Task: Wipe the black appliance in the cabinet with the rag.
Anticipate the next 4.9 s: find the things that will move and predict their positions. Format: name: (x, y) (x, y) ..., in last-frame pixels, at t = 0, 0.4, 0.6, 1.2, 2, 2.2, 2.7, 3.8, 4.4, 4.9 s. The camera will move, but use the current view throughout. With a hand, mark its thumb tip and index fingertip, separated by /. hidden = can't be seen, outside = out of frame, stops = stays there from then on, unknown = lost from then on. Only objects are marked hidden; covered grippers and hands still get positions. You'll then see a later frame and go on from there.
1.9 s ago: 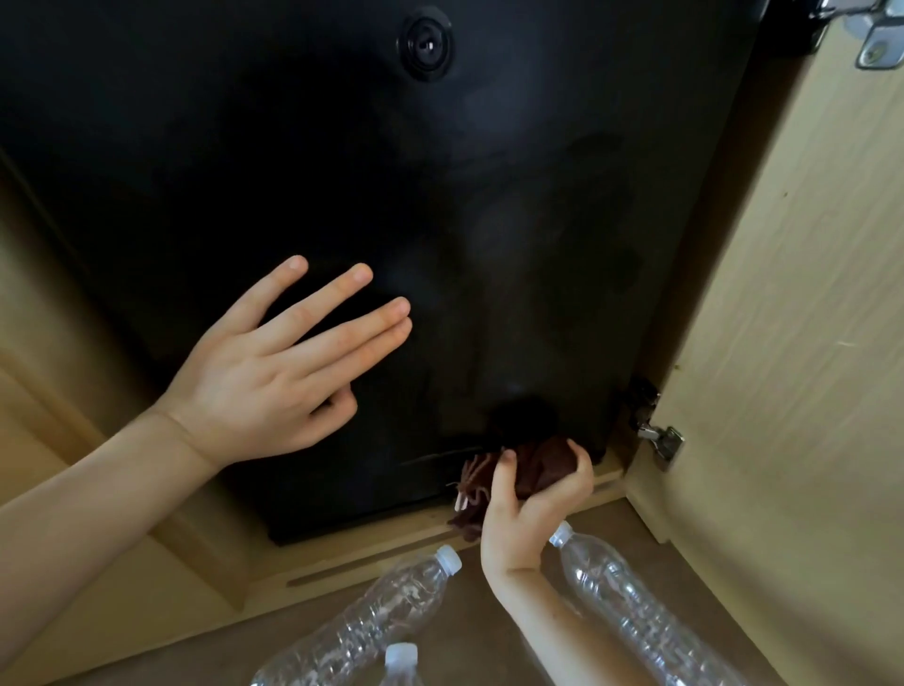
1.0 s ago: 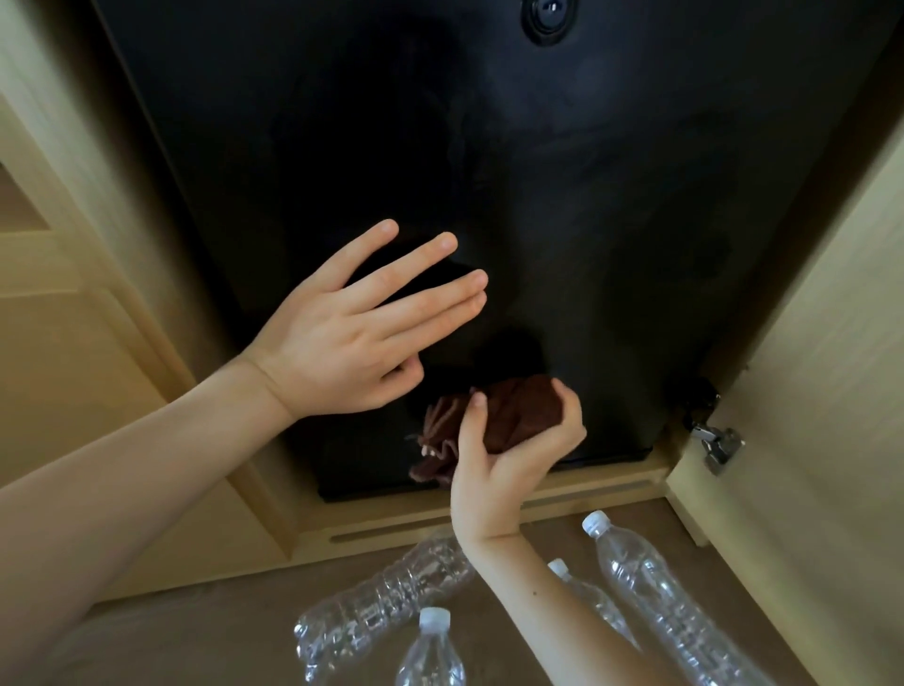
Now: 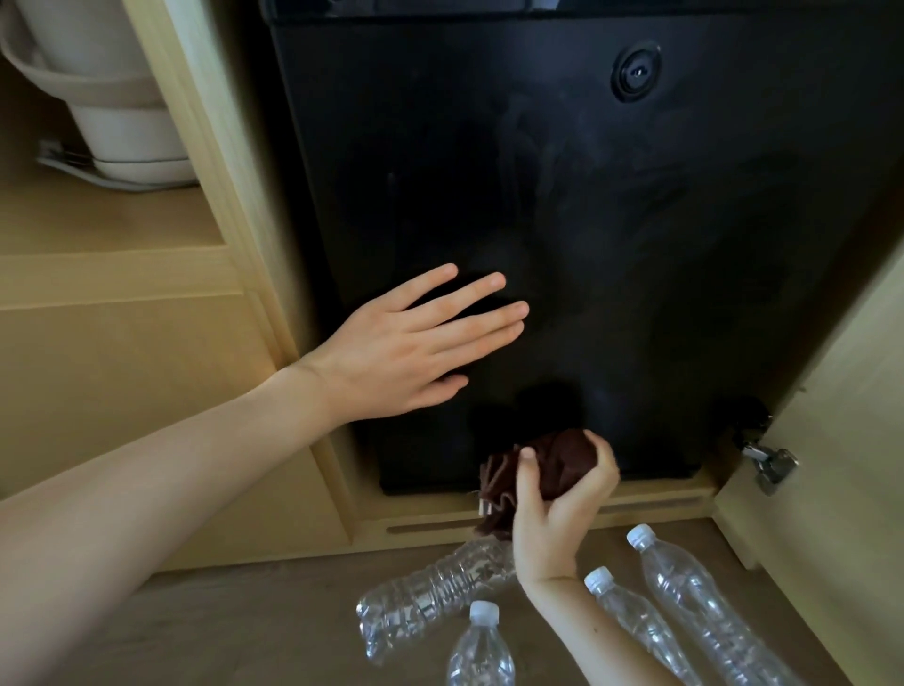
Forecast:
dark brown rag: (540, 475) (436, 477) (421, 484) (431, 478) (676, 460) (688, 446) (660, 418) (550, 406) (508, 394) (478, 401)
left hand: (469, 357)/(516, 300) (460, 386)/(513, 308) (461, 384)/(514, 307) (459, 385)/(514, 307) (464, 385)/(501, 310) (464, 387)/(502, 310) (465, 387)/(506, 311) (453, 374)/(509, 298) (438, 361)/(498, 276) (429, 365)/(498, 281)
right hand: (528, 452)/(582, 431) (420, 462)/(465, 432) (392, 477)/(423, 440) (412, 460)/(460, 436) (675, 431)/(724, 426) (681, 412)/(744, 407) (649, 386)/(724, 375) (528, 383)/(598, 360) (486, 376)/(554, 348) (462, 376)/(524, 345)

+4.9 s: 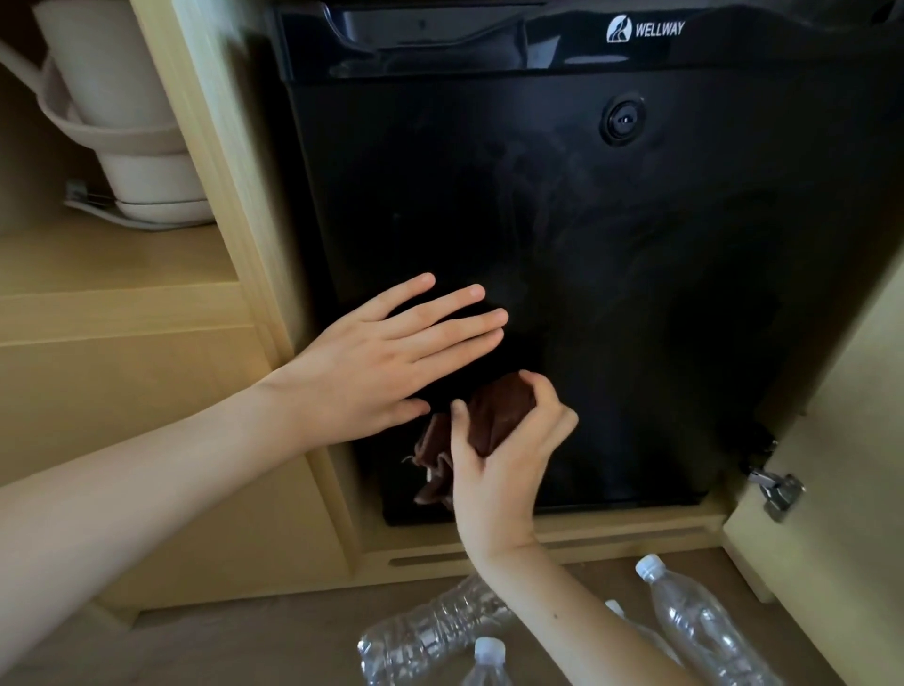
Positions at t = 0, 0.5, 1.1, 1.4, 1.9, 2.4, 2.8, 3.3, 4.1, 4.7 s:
dark brown rag: (477, 429) (525, 414) (584, 335) (703, 317) (674, 346) (583, 408) (657, 427) (552, 441) (517, 455) (393, 499)
left hand: (429, 392)/(495, 310) (442, 393)/(501, 308) (468, 392)/(508, 303) (470, 391)/(512, 303) (469, 389)/(509, 304) (470, 388)/(512, 301) (473, 386)/(520, 300) (455, 381)/(515, 305) (418, 387)/(485, 311) (407, 390)/(473, 313)
right hand: (461, 403)/(522, 372) (499, 397)/(555, 358) (562, 319)/(634, 268) (679, 289)/(765, 252) (649, 325)/(726, 278) (557, 392)/(612, 348) (638, 402)/(711, 381) (527, 422)/(587, 384) (500, 436)/(557, 412) (360, 497)/(393, 454)

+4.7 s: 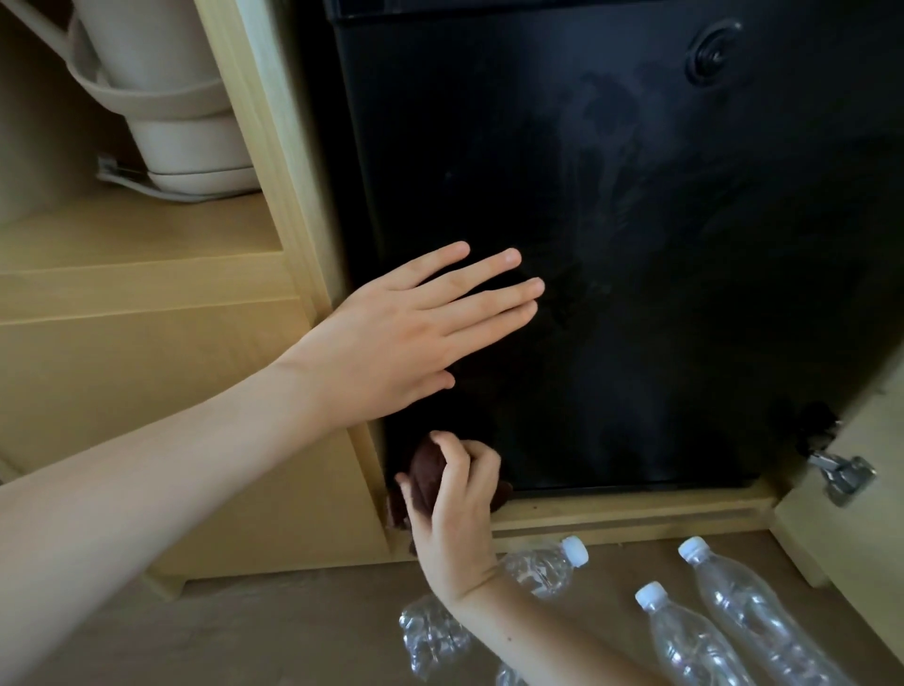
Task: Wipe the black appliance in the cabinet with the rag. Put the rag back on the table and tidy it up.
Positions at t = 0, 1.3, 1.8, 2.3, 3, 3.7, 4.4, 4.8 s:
dark brown rag: (435, 478) (661, 452) (655, 420) (635, 484) (786, 649) hidden hidden hidden
left hand: (450, 367)/(527, 284) (524, 352)/(592, 272) (532, 350)/(589, 272) (538, 352)/(580, 289) (565, 507)/(534, 478) unknown
right hand: (401, 476)/(435, 433) (633, 431)/(698, 403) (631, 398)/(705, 370) (616, 459)/(668, 436) (713, 570)/(794, 496) unknown

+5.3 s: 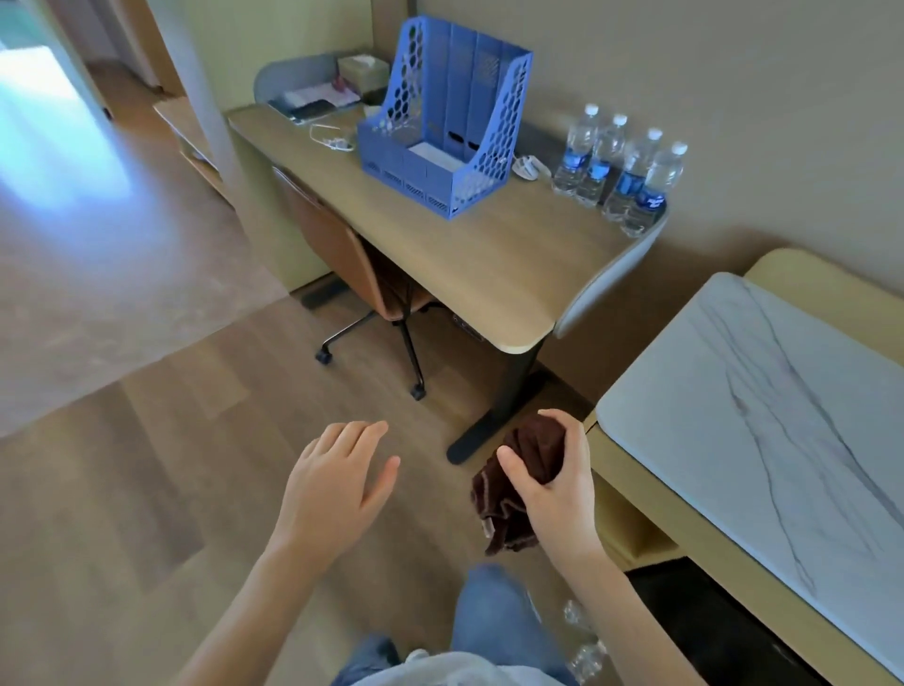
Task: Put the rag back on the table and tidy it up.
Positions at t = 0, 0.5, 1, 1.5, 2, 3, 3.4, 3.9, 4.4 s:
dark brown rag: (517, 478) (483, 302) (489, 227) (494, 218) (502, 238) (510, 249) (511, 256) (516, 254) (520, 248)
left hand: (390, 456)/(381, 434) (399, 282)/(391, 279) (436, 199)/(434, 203) (470, 187)/(476, 190) (491, 209)/(498, 212) (501, 235)/(508, 228) (500, 232)/(509, 229) (493, 264)/(506, 246) (497, 255)/(516, 239)
right hand: (499, 451)/(537, 418) (472, 290)/(496, 269) (486, 219)/(508, 207) (497, 209)/(518, 202) (499, 221)/(535, 228) (538, 251)/(536, 248) (553, 252)/(550, 256) (513, 264)/(538, 251) (526, 262)/(544, 247)

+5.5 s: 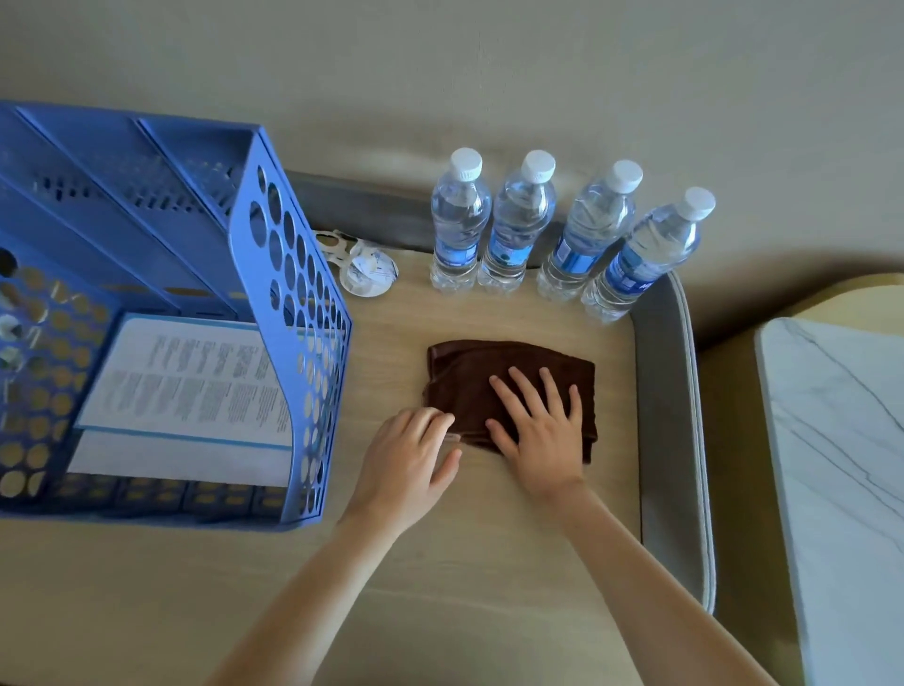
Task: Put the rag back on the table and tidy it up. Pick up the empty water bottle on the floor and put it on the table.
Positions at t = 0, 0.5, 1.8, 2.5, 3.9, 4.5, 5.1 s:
dark brown rag: (508, 396) (512, 362) stops
left hand: (454, 448)/(446, 420) (459, 444)/(453, 414) outside outside outside outside outside/(728, 680)
right hand: (491, 420)/(498, 380) (513, 387)/(519, 354) outside outside outside outside outside

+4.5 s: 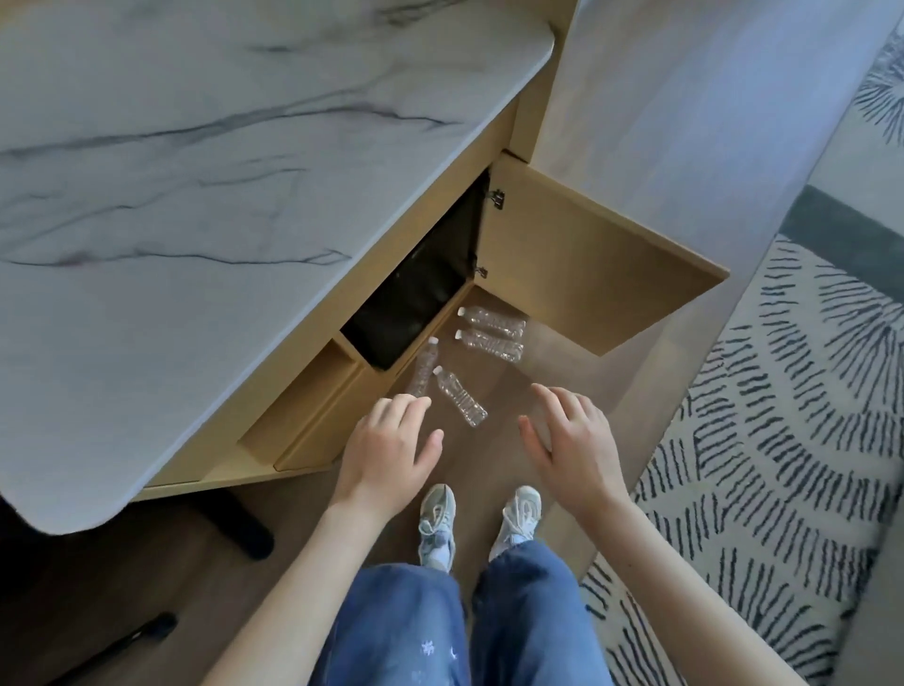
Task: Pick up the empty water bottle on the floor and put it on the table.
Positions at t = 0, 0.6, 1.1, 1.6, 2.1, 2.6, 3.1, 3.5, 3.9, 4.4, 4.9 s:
empty clear plastic bottle: (421, 369) (421, 369) (421, 369) (425, 371) (427, 387) (461, 362) (474, 201) (369, 129) (335, 298) (315, 339) (339, 226)
empty clear plastic bottle: (460, 397) (460, 397) (460, 397) (456, 397) (478, 386) (529, 353) (643, 220) (632, 130) (520, 270) (489, 289) (543, 160)
left hand: (433, 431)/(422, 410) (433, 392)/(427, 381) (430, 387)/(420, 369) (433, 385)/(414, 367) (434, 398)/(418, 385) (474, 385)/(442, 356) (522, 258)/(446, 180) (433, 212)/(308, 99) (397, 359)/(285, 286) (393, 403)/(266, 348) (436, 279)/(305, 216)
right hand: (527, 416)/(538, 394) (470, 389)/(475, 376) (451, 393)/(456, 373) (450, 400)/(459, 373) (473, 393)/(485, 365) (518, 362)/(545, 317) (601, 243)/(669, 155) (571, 178)/(636, 82) (484, 301)/(519, 209) (458, 328)/(481, 234) (495, 216)/(527, 112)

